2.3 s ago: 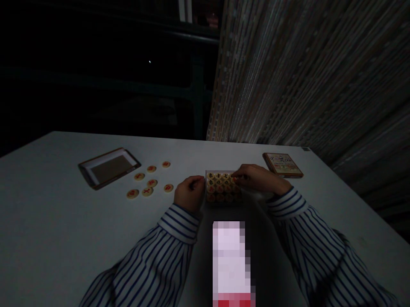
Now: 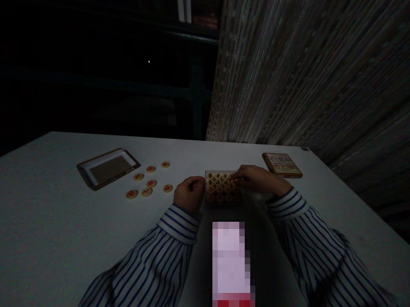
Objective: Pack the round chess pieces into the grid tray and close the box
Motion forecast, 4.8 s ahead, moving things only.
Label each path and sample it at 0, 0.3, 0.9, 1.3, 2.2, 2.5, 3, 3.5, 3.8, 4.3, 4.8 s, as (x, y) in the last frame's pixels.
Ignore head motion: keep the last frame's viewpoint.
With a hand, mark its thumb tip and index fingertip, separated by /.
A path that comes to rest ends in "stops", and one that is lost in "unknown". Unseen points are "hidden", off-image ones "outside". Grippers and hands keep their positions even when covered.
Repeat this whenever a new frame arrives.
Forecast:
left hand: (203, 180)/(203, 180) (203, 180)/(203, 181) (204, 181)/(203, 181) (204, 181)/(204, 181) (204, 182)/(204, 181) (204, 182)/(204, 181) (204, 182)/(204, 181) (204, 182)/(204, 181) (204, 181)/(204, 181) (203, 179)/(201, 175) (123, 163)/(127, 163)
right hand: (237, 183)/(230, 179) (237, 183)/(230, 179) (240, 165)/(234, 163) (242, 183)/(234, 182) (241, 192)/(229, 189) (242, 192)/(230, 189) (241, 191)/(232, 190) (243, 189)/(231, 187) (248, 163)/(240, 160) (250, 155)/(244, 141) (246, 157)/(240, 149)

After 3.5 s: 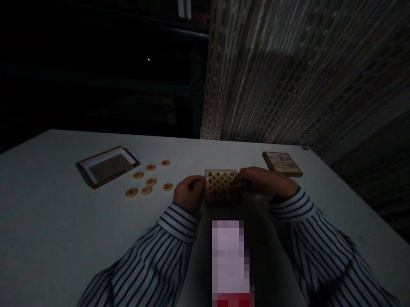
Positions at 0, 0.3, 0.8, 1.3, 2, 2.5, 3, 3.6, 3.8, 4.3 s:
round wooden chess piece with red character: (167, 186) (167, 186) (167, 186) (167, 186) (167, 186) (167, 186) (167, 189) (165, 182) (166, 185) (177, 185)
left hand: (204, 180)/(204, 180) (203, 180)/(203, 180) (202, 178)/(200, 174) (122, 161)/(126, 161) (128, 176)/(135, 171) (157, 194)/(162, 185) (154, 194)/(160, 185) (157, 182)/(161, 180) (162, 183)/(167, 181) (174, 188)/(177, 182)
right hand: (242, 188)/(231, 186) (247, 161)/(240, 159) (249, 154)/(243, 139) (246, 156)/(240, 147) (223, 162)/(214, 154) (172, 190)/(168, 180) (169, 194)/(169, 189) (162, 187)/(164, 180) (161, 192)/(166, 182) (172, 188)/(177, 184)

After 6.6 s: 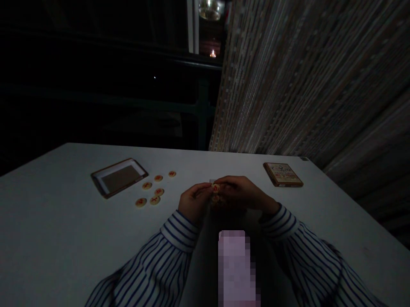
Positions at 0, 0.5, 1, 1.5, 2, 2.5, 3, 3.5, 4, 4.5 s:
round wooden chess piece with red character: (216, 188) (217, 190) (231, 181) (232, 185) stops
left hand: (216, 188)/(212, 186) (216, 189)/(215, 185) (208, 188)/(208, 187) (208, 190)/(207, 189) stops
right hand: (219, 192)/(213, 186) (220, 196)/(214, 187) (234, 185)/(229, 178) (234, 188)/(231, 184) (233, 190)/(231, 186) (233, 191)/(229, 187) (233, 191)/(230, 188) stops

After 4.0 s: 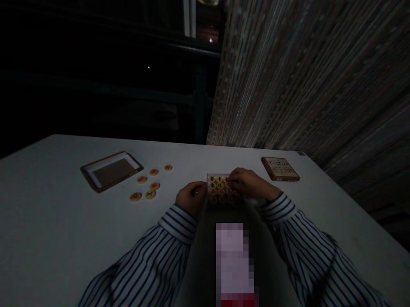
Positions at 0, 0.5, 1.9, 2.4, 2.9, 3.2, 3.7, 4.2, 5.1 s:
left hand: (207, 186)/(206, 185) (206, 186)/(206, 185) (206, 187)/(206, 186) (206, 187)/(206, 186) (207, 188)/(206, 187) (207, 188)/(206, 186) (207, 188)/(206, 186) (208, 190)/(207, 185) (213, 205)/(212, 186)
right hand: (230, 185)/(227, 183) (232, 183)/(227, 180) (231, 185)/(227, 182) (231, 185)/(226, 183) (231, 185)/(227, 183) (232, 185)/(227, 181) (237, 181)/(232, 179) (242, 177)/(238, 174) (238, 176)/(233, 177)

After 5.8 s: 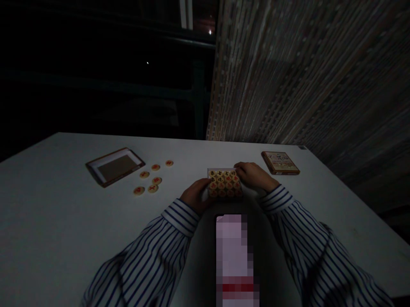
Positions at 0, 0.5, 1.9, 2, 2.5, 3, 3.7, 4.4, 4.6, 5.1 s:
round wooden chess piece with red character: (139, 191) (139, 191) (139, 191) (139, 191) (138, 192) (140, 191) (135, 190) (142, 187) (149, 187) (171, 183)
left hand: (213, 198)/(212, 181) (198, 195)/(199, 183) (141, 192)/(137, 184) (141, 194)/(138, 184) (142, 198)/(142, 183) (143, 196)/(144, 184) (140, 191)/(138, 181) (147, 189)/(146, 178) (153, 190)/(153, 178) (175, 185)/(174, 174)
right hand: (237, 169)/(233, 170) (238, 165)/(234, 162) (184, 167)/(182, 169) (179, 168)/(179, 169) (160, 174)/(163, 178) (150, 182)/(151, 184) (159, 173)/(156, 173) (182, 164)/(178, 162) (191, 162)/(185, 159) (211, 161)/(204, 159)

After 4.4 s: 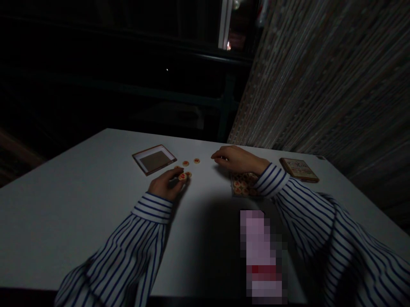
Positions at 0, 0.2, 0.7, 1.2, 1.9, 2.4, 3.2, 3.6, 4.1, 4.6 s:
round wooden chess piece with red character: (183, 177) (189, 177) (207, 175) (227, 172) (237, 170) stops
left hand: (186, 179)/(183, 170) (192, 179)/(189, 171) (209, 178)/(208, 168) (228, 177)/(226, 165) (237, 173)/(236, 163) (239, 175)/(236, 165) (239, 171)/(233, 168) stops
right hand: (216, 161)/(210, 159) (224, 159)/(217, 156) (241, 160)/(233, 158) (246, 166)/(240, 167) (248, 168)/(242, 170) (240, 169)/(236, 169) (242, 169)/(237, 166) (242, 168)/(237, 168) (238, 173)/(234, 167) (239, 172)/(234, 168)

